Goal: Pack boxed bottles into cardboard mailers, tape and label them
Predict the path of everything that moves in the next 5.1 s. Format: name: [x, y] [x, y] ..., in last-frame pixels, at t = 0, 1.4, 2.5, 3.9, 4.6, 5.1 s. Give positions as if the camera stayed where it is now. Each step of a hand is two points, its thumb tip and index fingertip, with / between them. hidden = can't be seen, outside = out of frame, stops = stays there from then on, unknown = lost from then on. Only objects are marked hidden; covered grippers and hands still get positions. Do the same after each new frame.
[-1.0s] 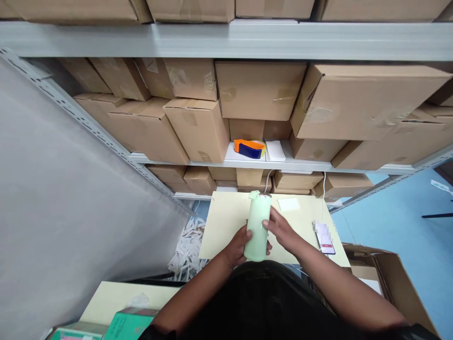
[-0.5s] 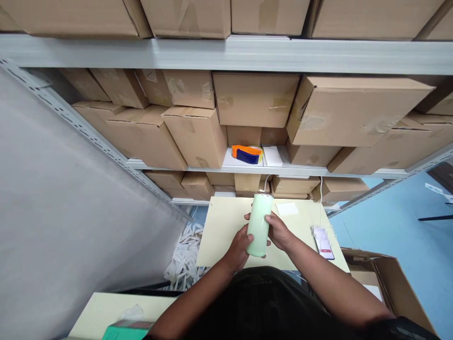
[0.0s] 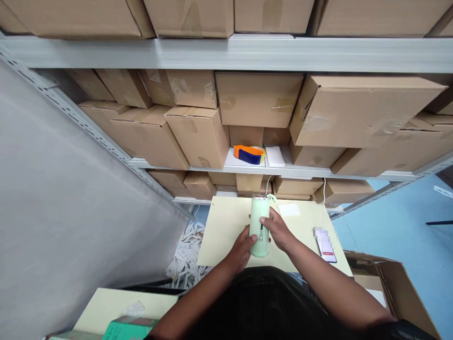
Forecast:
left hand: [258, 237]/[261, 226] [253, 237]/[256, 224] [254, 236]/[253, 221] [254, 235]/[257, 231] stops
right hand: [261, 217]/[256, 211] [272, 208]/[276, 200] [266, 235]/[266, 227] [265, 235]/[263, 226] [262, 234]/[260, 228] [262, 235]/[261, 230]

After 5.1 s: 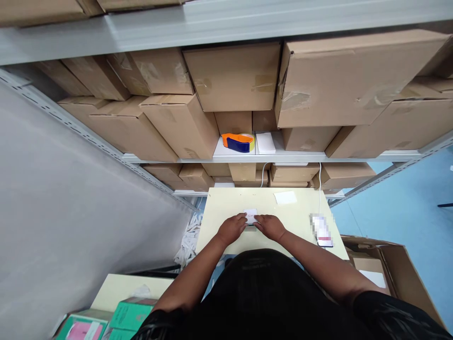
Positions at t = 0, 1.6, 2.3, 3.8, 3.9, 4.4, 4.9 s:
green and white bottle box: [251, 219] [247, 218] [223, 195] [228, 196] stops
orange and blue tape dispenser: [238, 143] [238, 143] [238, 143] [278, 229] [280, 230] [286, 232] [286, 232]
left hand: [246, 224]/[249, 222] [244, 229]/[241, 213] [216, 204]/[214, 193] [240, 282]/[242, 274] [240, 289]/[241, 280] outside/[222, 337] outside
right hand: [254, 223]/[254, 218] [248, 232]/[249, 216] unknown

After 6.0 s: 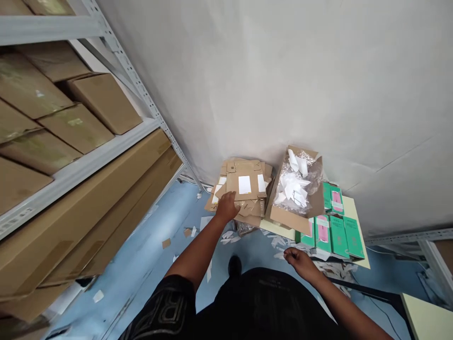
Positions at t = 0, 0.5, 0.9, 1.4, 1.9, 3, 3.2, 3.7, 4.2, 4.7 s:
brown cardboard mailer: [245, 183] [242, 180] [240, 177] [227, 155] [347, 243] outside outside outside outside outside
left hand: [239, 207]/[236, 193] [238, 199]/[242, 190] [234, 184]/[239, 181] [193, 166]/[198, 161] [286, 212]/[288, 202] outside outside outside outside outside
right hand: [284, 254]/[285, 258] [274, 245]/[275, 251] [272, 241]/[274, 245] [273, 218]/[275, 214] [398, 293]/[395, 279] unknown

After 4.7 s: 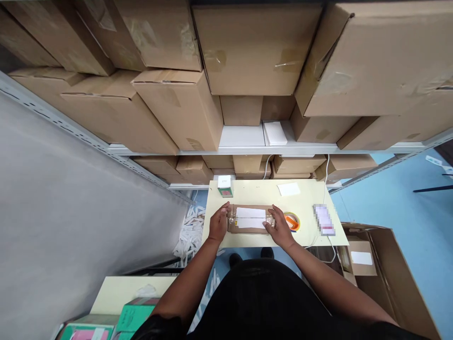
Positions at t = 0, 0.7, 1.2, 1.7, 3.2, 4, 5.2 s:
orange and blue tape dispenser: [291, 222] [286, 221] [283, 221] [297, 213] [253, 218] [256, 217] [310, 215]
brown cardboard mailer: [251, 219] [253, 222] [252, 223] [253, 223] [248, 227] [253, 226] [260, 221]
left hand: [227, 209]/[231, 206] [236, 220]/[239, 212] [236, 220]/[238, 211] [239, 221]/[246, 218] [233, 213]/[235, 216] [235, 217]/[231, 211] [253, 229]/[248, 207]
right hand: [266, 223]/[268, 210] [277, 228]/[278, 217] [282, 226]/[282, 220] [298, 218]/[298, 221] [251, 213]/[264, 219] [254, 214]/[267, 220] [306, 209]/[319, 218]

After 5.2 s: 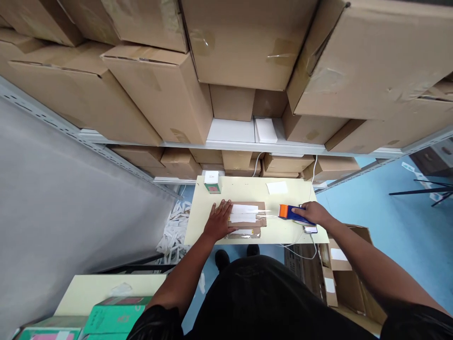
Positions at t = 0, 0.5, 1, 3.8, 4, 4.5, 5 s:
orange and blue tape dispenser: [295, 214] [276, 222] [274, 210] [281, 212] stops
brown cardboard mailer: [246, 219] [245, 218] [244, 213] [248, 223] [250, 225] [230, 265] outside
left hand: [238, 228]/[234, 205] [235, 223]/[232, 204] [229, 210]/[226, 203] [232, 227]/[227, 222] [234, 230]/[230, 225] [207, 325]/[202, 299] unknown
right hand: [292, 209]/[303, 217] [274, 209]/[279, 220] [271, 212]/[274, 214] [267, 219]/[265, 215] [269, 218]/[265, 216] [249, 238]/[246, 238] outside

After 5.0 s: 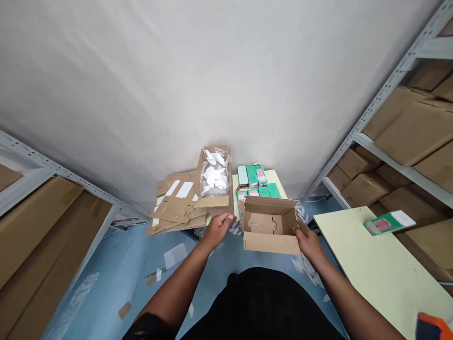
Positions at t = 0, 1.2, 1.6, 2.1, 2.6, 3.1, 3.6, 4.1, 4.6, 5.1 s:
green and white bottle box: [389, 223] [389, 223] [389, 223] [389, 223] [389, 223] [389, 223] [389, 223] [388, 213] [412, 219] [387, 244]
brown cardboard mailer: [271, 225] [217, 222] [215, 229] [222, 229] [289, 230] [412, 254] [427, 243] [428, 230] stops
bunch of white paper scraps: hidden [211, 172] [223, 210] [224, 223] [283, 227] [388, 253] [399, 249] [399, 239] [399, 239] hidden
left hand: [233, 215]/[236, 221] [211, 175]/[214, 171] [215, 219]/[222, 216] [219, 224]/[226, 218] [263, 212]/[269, 209] [356, 230]/[359, 228] [405, 213]/[403, 211] [406, 212]/[401, 202] [405, 194]/[400, 189] [388, 220]/[380, 221]
right hand: [295, 228]/[292, 234] [250, 224]/[249, 230] [248, 224]/[247, 228] [257, 231]/[255, 237] [314, 246]/[309, 252] [414, 286]/[399, 286] [422, 279]/[419, 285] [430, 309]/[427, 316] outside/[447, 266] [427, 259]/[419, 270]

